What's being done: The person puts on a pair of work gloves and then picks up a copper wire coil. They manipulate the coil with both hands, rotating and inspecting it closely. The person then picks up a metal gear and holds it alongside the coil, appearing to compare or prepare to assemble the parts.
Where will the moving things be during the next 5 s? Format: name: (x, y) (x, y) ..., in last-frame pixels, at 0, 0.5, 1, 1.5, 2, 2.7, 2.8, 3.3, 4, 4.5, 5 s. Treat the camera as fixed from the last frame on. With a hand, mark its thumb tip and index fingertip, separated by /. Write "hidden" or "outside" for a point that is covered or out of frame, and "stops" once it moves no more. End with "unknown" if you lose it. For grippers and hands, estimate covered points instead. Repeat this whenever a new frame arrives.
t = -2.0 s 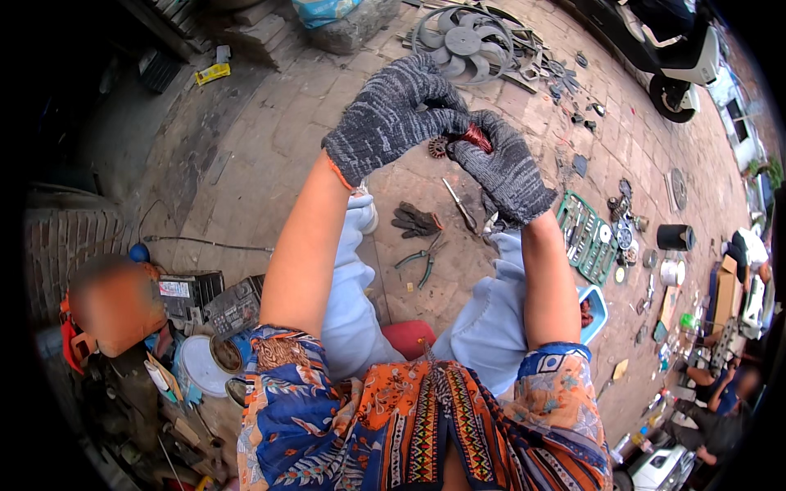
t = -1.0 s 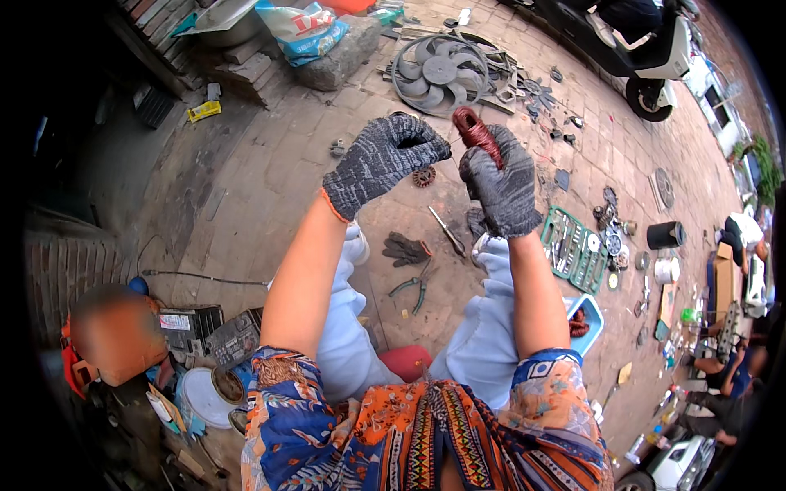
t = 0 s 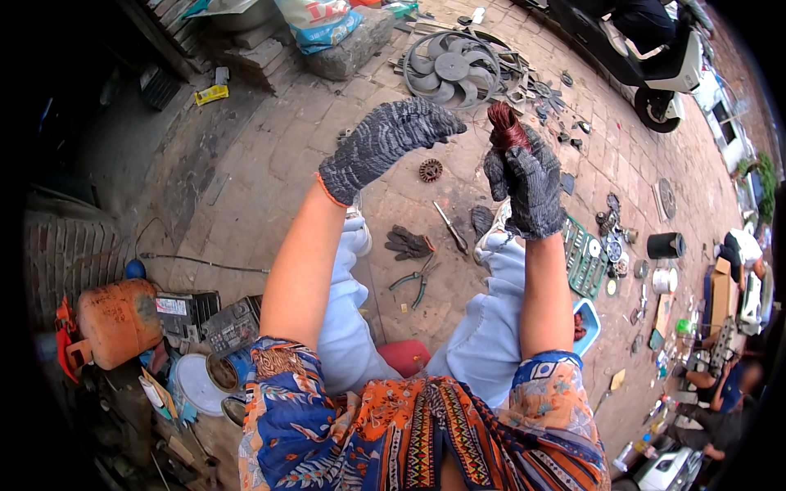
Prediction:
copper wire coil: (508, 131) (503, 145) (476, 173) (467, 173) (466, 173) (468, 150) (468, 154) (483, 141) (465, 148) (440, 162) (513, 132)
left hand: (437, 130)/(458, 125) (464, 157)/(469, 142) (445, 139)/(452, 123) (447, 145)/(456, 128) (448, 144)/(455, 129) (448, 163)/(457, 114) (451, 152)/(455, 115) (469, 143)/(468, 134) (453, 147)/(455, 162) (449, 169)/(456, 162) (463, 162)/(466, 161)
right hand: (510, 145)/(495, 139) (496, 167)/(490, 142) (473, 197)/(474, 162) (467, 196)/(461, 179) (470, 198)/(456, 175) (459, 168)/(471, 141) (458, 170)/(469, 141) (463, 158)/(482, 137) (459, 171)/(471, 139) (437, 183)/(447, 148) (500, 145)/(516, 127)

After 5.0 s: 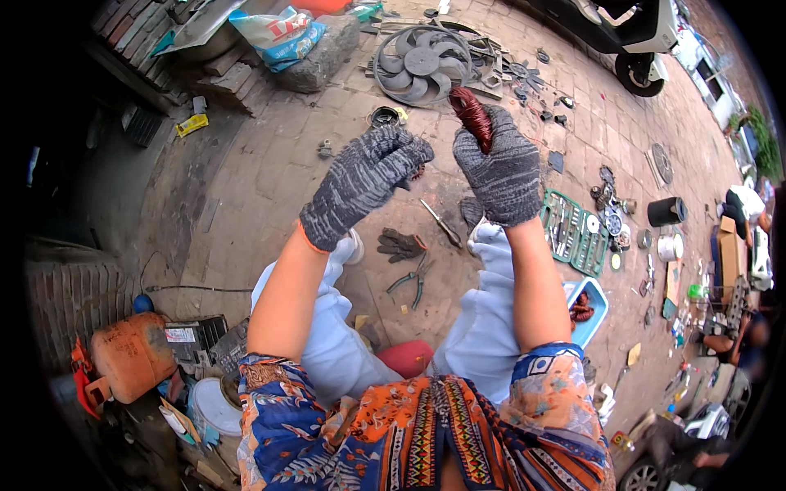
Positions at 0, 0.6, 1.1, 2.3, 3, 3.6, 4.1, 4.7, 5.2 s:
copper wire coil: (473, 119) (462, 124) (453, 150) (457, 145) (469, 140) (477, 140) (440, 166) (428, 186) (425, 187)
left hand: (420, 160)/(426, 158) (388, 151)/(396, 130) (381, 166)/(396, 144) (365, 146)/(379, 123) (374, 144)/(399, 117) (374, 154)/(398, 123) (394, 160)/(408, 142) (395, 168)/(405, 150) (403, 174)/(404, 158)
right hand: (461, 136)/(476, 114) (455, 142)/(449, 132) (453, 179)/(450, 151) (476, 136)/(431, 151) (488, 128)/(456, 154) (489, 126)/(458, 143) (437, 176)/(440, 161) (419, 205)/(422, 175) (411, 206)/(418, 175)

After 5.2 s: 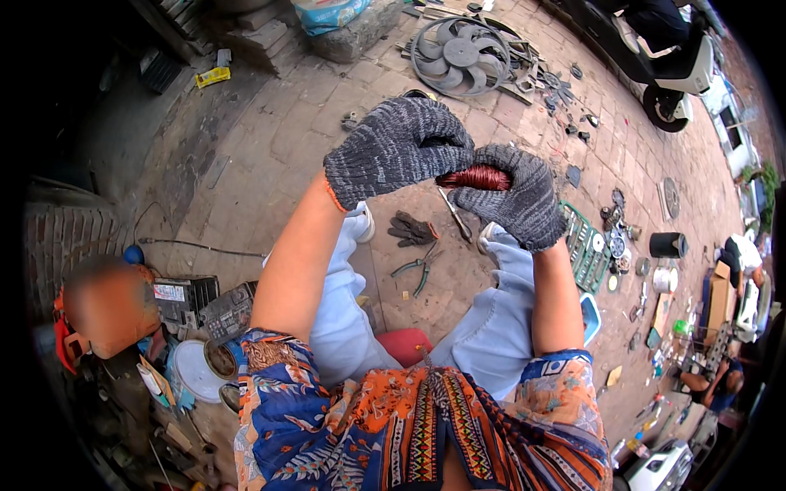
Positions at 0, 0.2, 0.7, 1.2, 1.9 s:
copper wire coil: (475, 178) (474, 178) (529, 138) (523, 129) (502, 160)
left hand: (456, 161)/(459, 144) (456, 161)/(459, 145) (466, 150)/(473, 145) (493, 172)/(498, 158) (471, 151)/(477, 141)
right hand: (458, 194)/(468, 164) (458, 196)/(470, 162) (508, 148)/(519, 134) (531, 124)/(512, 126) (475, 168)/(482, 135)

